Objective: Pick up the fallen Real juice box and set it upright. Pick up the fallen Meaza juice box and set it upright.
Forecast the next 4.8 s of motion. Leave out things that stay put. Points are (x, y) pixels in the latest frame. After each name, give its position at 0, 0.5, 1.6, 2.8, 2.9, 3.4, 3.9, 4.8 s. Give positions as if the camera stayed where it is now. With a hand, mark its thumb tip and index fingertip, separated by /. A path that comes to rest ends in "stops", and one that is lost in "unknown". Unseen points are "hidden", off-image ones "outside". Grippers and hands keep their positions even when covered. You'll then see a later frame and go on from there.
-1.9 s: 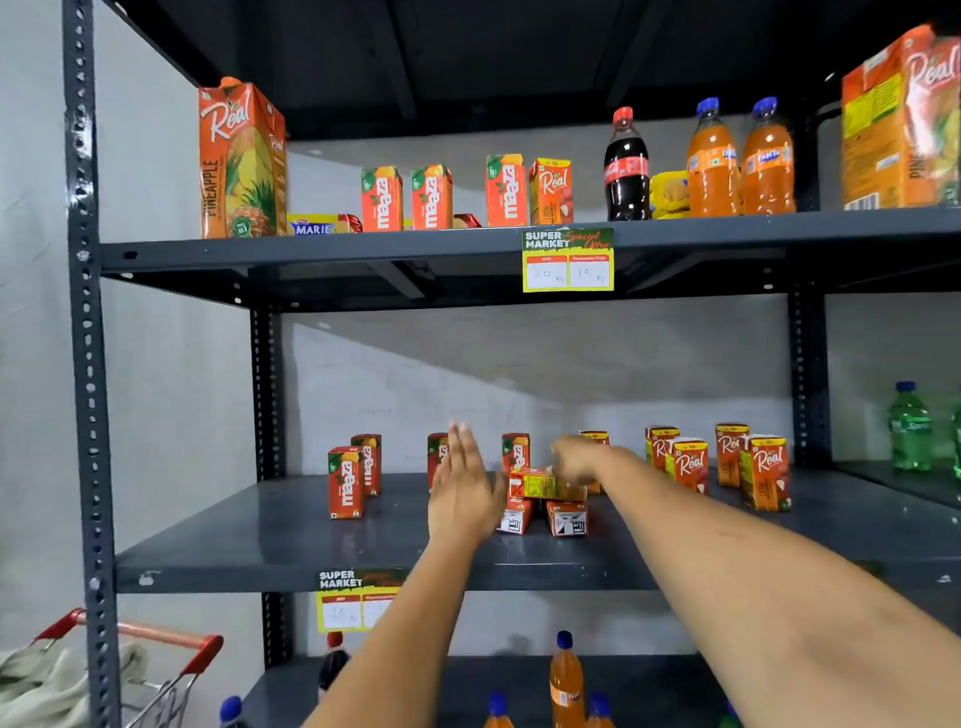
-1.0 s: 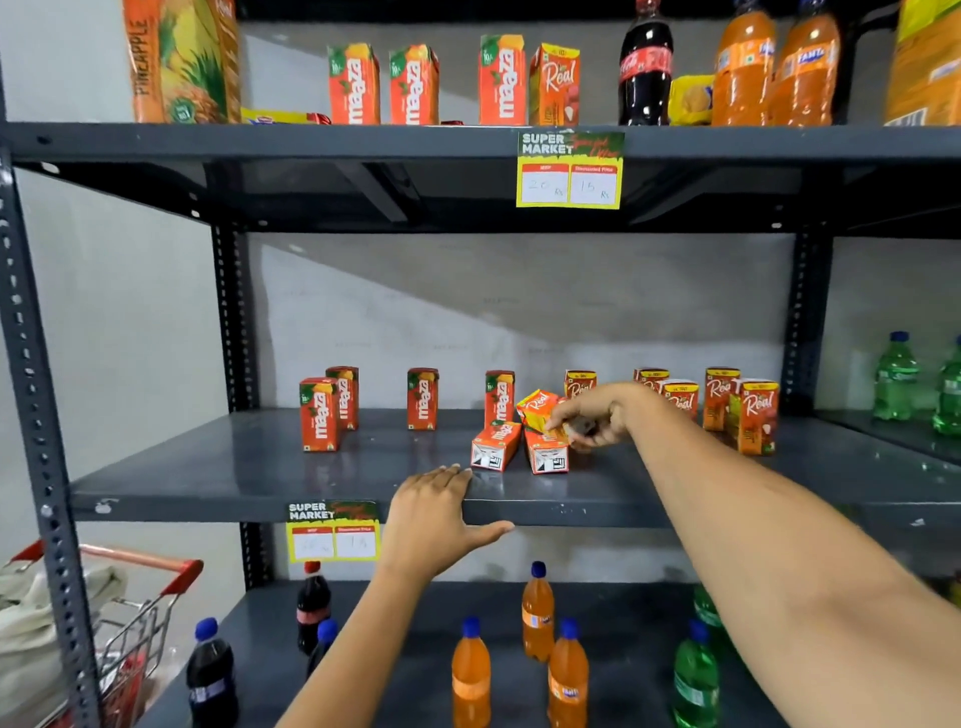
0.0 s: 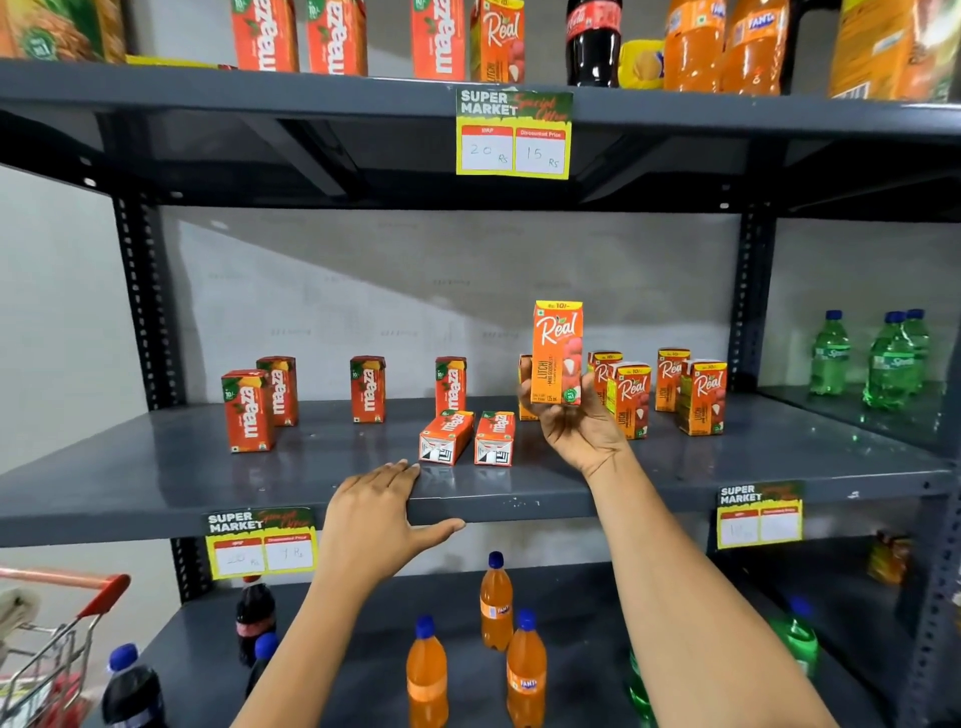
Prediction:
small orange Real juice box: (557, 353) (550, 357) (529, 388) stops
small red Maaza juice box: (494, 438) (494, 438) (484, 430) (461, 377) (460, 373) (457, 376) (342, 384) (323, 404)
left hand: (464, 512)/(412, 480) (463, 510)/(413, 479) (421, 529)/(412, 488) (422, 534)/(410, 489) (422, 534)/(409, 490) (423, 533)/(411, 488) (382, 532)/(376, 497) (426, 529)/(403, 478)
right hand: (582, 374)/(525, 360) (555, 374)/(544, 371) (465, 447)/(483, 448) (486, 396)/(480, 383) (486, 393)/(479, 377) (489, 391)/(481, 383) (368, 399)/(378, 383) (417, 436)/(455, 422)

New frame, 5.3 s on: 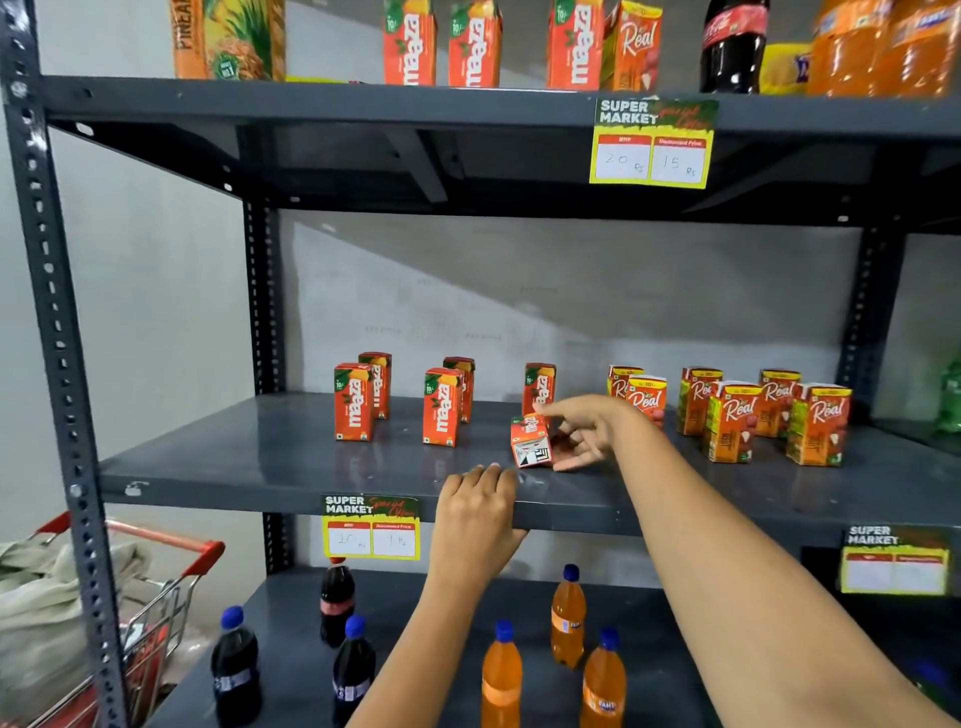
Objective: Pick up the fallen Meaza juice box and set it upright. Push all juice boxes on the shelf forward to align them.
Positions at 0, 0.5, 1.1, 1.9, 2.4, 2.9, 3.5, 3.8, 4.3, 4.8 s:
small orange Real juice box: (646, 401) (646, 401) (646, 401) (646, 401) (646, 401) (646, 401) (646, 401) (646, 401) (646, 401) (668, 413)
small red Maaza juice box: (441, 407) (441, 407) (441, 407) (441, 407) (434, 389) (449, 399) (450, 400) (451, 402) stops
small red Maaza juice box: (530, 441) (553, 391) (546, 377) (548, 417) (537, 398) (545, 408) stops
left hand: (516, 527)/(501, 497) (513, 533)/(500, 497) (502, 506)/(489, 475) (547, 533)/(513, 483) (447, 422)/(404, 416) (464, 434)/(421, 422) (459, 435)/(427, 429) (461, 436)/(427, 429) (578, 464)/(553, 470) (666, 456)/(597, 433)
right hand: (524, 413)/(542, 438) (571, 402)/(564, 397) (562, 385)/(558, 377) (547, 445)/(569, 421) (512, 427)/(555, 416) (524, 439)/(559, 433) (519, 438)/(561, 432) (520, 443)/(560, 434) (597, 465)/(605, 467) (701, 454)/(744, 447)

